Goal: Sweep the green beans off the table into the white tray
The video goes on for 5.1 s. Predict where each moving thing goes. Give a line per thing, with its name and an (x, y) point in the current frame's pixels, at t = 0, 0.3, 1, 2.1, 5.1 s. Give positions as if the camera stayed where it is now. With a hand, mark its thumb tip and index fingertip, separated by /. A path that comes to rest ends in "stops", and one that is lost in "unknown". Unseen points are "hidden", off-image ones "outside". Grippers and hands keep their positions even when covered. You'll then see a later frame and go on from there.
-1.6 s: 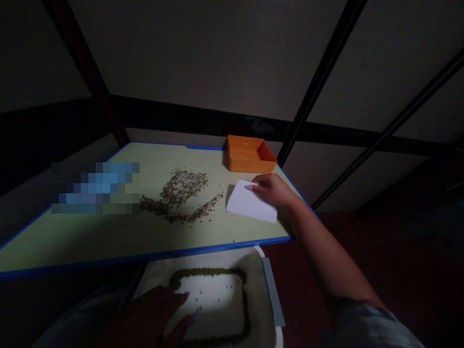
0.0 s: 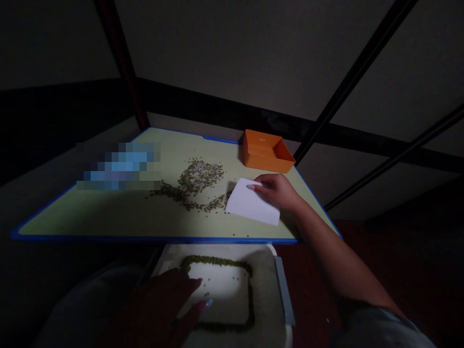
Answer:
white plastic scraper: (253, 202) (258, 203) (259, 216) (252, 206) (272, 205)
right hand: (250, 186)/(251, 190) (253, 188)/(258, 192) (252, 200)/(261, 205) (249, 190)/(255, 196) (267, 191)/(270, 194)

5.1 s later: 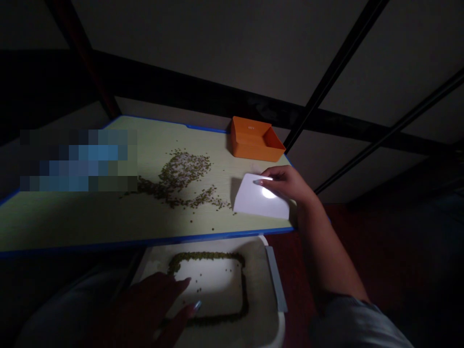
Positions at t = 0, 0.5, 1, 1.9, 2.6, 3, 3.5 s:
white plastic scraper: (262, 196) (256, 196) (264, 200) (264, 197) (263, 202) (260, 210) (270, 191)
right hand: (256, 183)/(260, 185) (252, 181)/(257, 185) (257, 187)/(265, 189) (260, 182)/(272, 187) (257, 188)/(271, 192) (254, 196)/(272, 196) (270, 175)/(280, 184)

